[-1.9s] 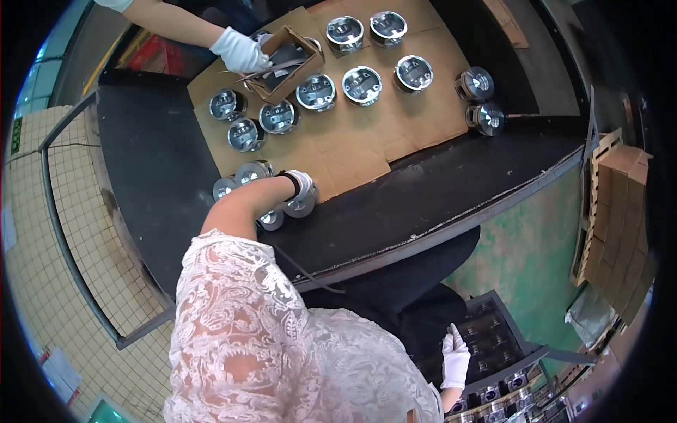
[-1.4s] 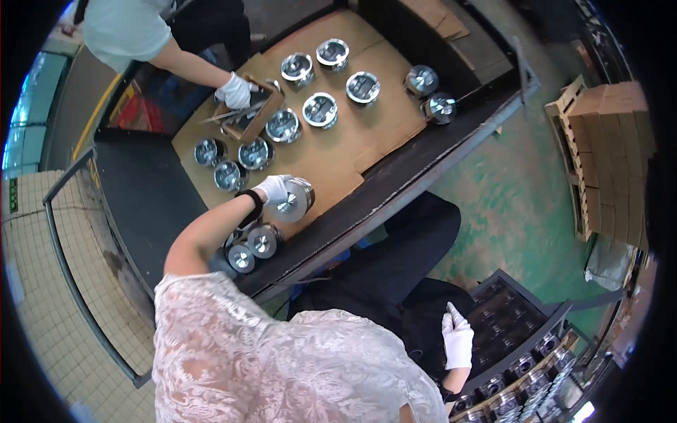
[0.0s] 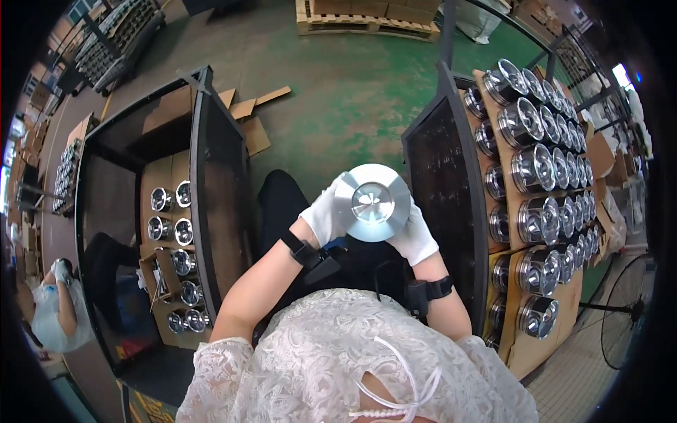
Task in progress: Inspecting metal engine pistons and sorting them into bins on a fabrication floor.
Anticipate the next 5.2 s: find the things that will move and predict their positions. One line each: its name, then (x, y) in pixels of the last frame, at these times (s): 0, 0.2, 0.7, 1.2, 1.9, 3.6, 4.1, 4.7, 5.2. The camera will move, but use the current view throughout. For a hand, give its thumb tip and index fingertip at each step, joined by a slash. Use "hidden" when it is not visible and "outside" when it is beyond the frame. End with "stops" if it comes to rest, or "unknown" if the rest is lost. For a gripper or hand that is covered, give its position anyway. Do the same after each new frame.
shiny metal piston: (372, 202) (363, 183) (378, 181) (349, 187) (400, 210) (573, 303) (561, 305) stops
left hand: (346, 171)/(368, 179) (321, 140)/(339, 151) (325, 166)/(334, 154) (322, 171)/(348, 167) (398, 248)/(357, 158) (177, 219)/(195, 211) (305, 215)/(316, 211) (215, 299)/(214, 302) (227, 326)/(233, 330)
right hand: (403, 190)/(378, 186) (395, 207)/(360, 200) (388, 191)/(375, 172) (375, 205)/(396, 155) (432, 190)/(404, 177) (554, 299)/(559, 295) (544, 300)/(544, 299) (580, 257)/(584, 243) (558, 185)/(549, 168)

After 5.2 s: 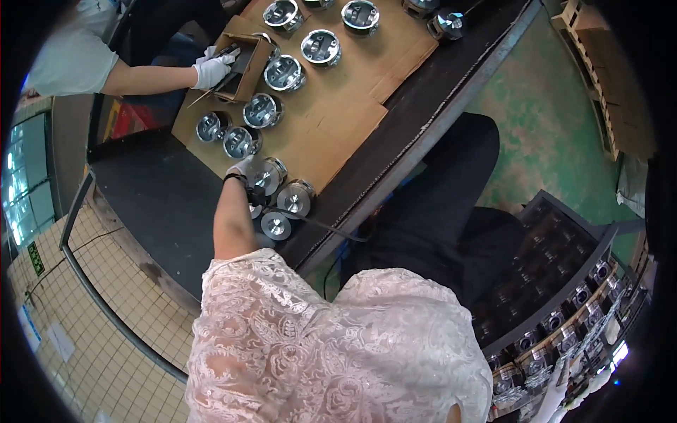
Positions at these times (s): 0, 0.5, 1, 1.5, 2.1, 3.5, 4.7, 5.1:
shiny metal piston: (268, 176) (274, 170) (310, 97) (590, 345) (532, 296) (572, 295) (518, 402) outside
left hand: (260, 162)/(261, 168) (286, 168)/(246, 165) (305, 98)/(285, 79) (557, 309)/(625, 300) (543, 245)/(540, 261) (563, 238)/(565, 239) (538, 354)/(581, 342) (564, 250)/(583, 229)
right hand: (559, 371)/(567, 358) (556, 359)/(565, 345) (535, 293)/(540, 279) (595, 279)/(594, 252) (549, 279)/(542, 264) (541, 301)/(576, 304) (530, 401)/(517, 385) outside

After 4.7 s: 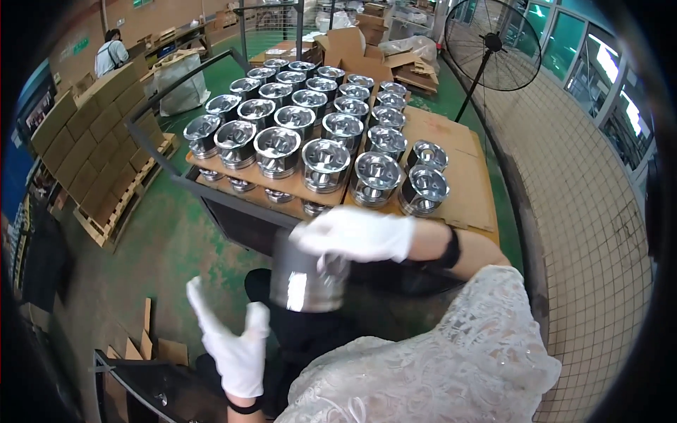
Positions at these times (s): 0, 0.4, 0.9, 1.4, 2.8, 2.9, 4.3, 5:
shiny metal piston: (310, 270) (432, 98) (421, 131) hidden hidden hidden (422, 132) (422, 132)
shiny metal piston: (156, 398) (156, 398) (156, 398) (156, 398) (176, 414) (172, 421) (253, 319) (229, 299)
left hand: (251, 309)/(192, 280) (191, 341)/(171, 329) (205, 364)/(192, 354) outside (177, 421)/(176, 418) outside (201, 320)/(221, 309) (176, 332)/(187, 315)
right hand: (298, 238)/(313, 258) (425, 89)/(430, 90) (415, 135)/(418, 136) (361, 155)/(352, 144) (261, 309)/(257, 306) (255, 314)/(250, 311) (234, 285)/(227, 304) (232, 302)/(219, 299)

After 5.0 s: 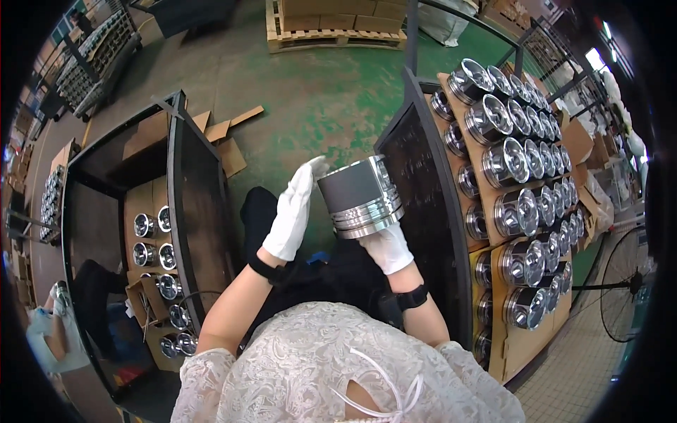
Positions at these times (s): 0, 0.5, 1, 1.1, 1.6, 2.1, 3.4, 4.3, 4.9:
shiny metal piston: (360, 197) (324, 214) (369, 217) (369, 233) (360, 231) (344, 222) (566, 301) hidden hidden
left hand: (311, 170)/(326, 168) (296, 197)/(319, 192) (370, 259)/(324, 178) (367, 259)/(330, 187) (366, 261)/(323, 185) (356, 249)/(324, 175) (324, 188)/(321, 182) (131, 160)/(141, 141) (204, 184)/(204, 191)
right hand: (374, 207)/(360, 189) (348, 231)/(361, 181) (387, 206)/(365, 193) (398, 201)/(365, 185) (402, 204)/(368, 191) (374, 220)/(375, 209) (574, 289)/(572, 293) (597, 267)/(596, 260) (397, 199)/(396, 196)

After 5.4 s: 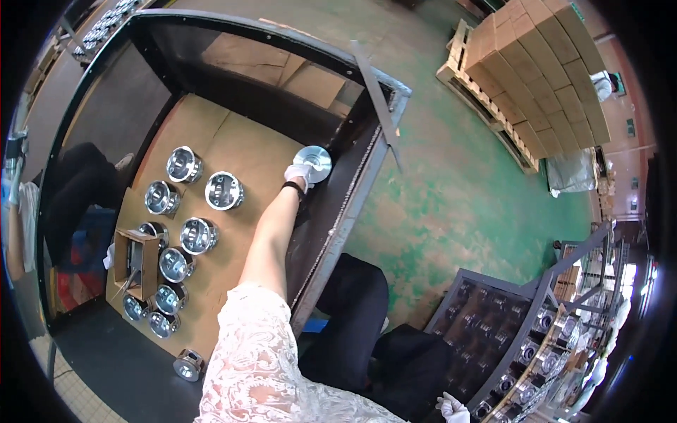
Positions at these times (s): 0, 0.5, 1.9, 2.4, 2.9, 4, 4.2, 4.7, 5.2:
shiny metal piston: (312, 165) (248, 199) (450, 392) (458, 387) (463, 402) (445, 406) (446, 408) (457, 395) (460, 399)
left hand: (314, 167)/(310, 169) (244, 207)/(248, 197) (477, 365)/(474, 372) (486, 395)/(479, 383) outside/(462, 389) (443, 375)/(455, 374) (449, 381)/(465, 382) (450, 390)/(462, 374) (461, 406)/(470, 359)
right hand: (446, 403)/(445, 395) (423, 380)/(421, 370) (455, 399)/(455, 387) (465, 394)/(462, 379) (462, 396)/(472, 379) (452, 420)/outside (448, 418)/outside (470, 421)/(474, 383) (482, 410)/(471, 388)

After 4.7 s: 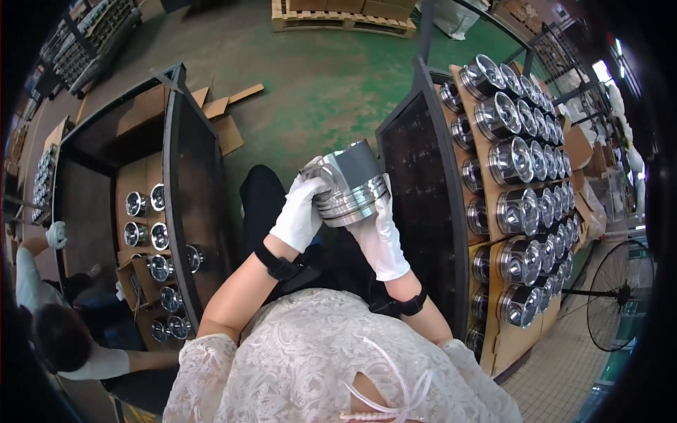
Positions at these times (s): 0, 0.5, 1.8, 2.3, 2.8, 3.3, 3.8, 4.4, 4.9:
shiny metal piston: (346, 185) (359, 188) (370, 195) (399, 222) (402, 223) (435, 341) (538, 344) (572, 267) (576, 259)
left hand: (324, 181)/(331, 164) (348, 189)/(329, 148) (370, 188)/(335, 161) (392, 255)/(360, 171) (391, 248)/(375, 178) (393, 324)/(433, 276) (392, 219)/(391, 204) (350, 209)/(339, 199) (353, 218)/(339, 213)
right hand: (386, 202)/(378, 173) (409, 189)/(366, 174) (403, 191)/(365, 177) (434, 191)/(392, 162) (408, 226)/(401, 212) (422, 323)/(415, 320) (547, 336)/(542, 335) (568, 264)/(565, 263) (571, 259)/(570, 254)

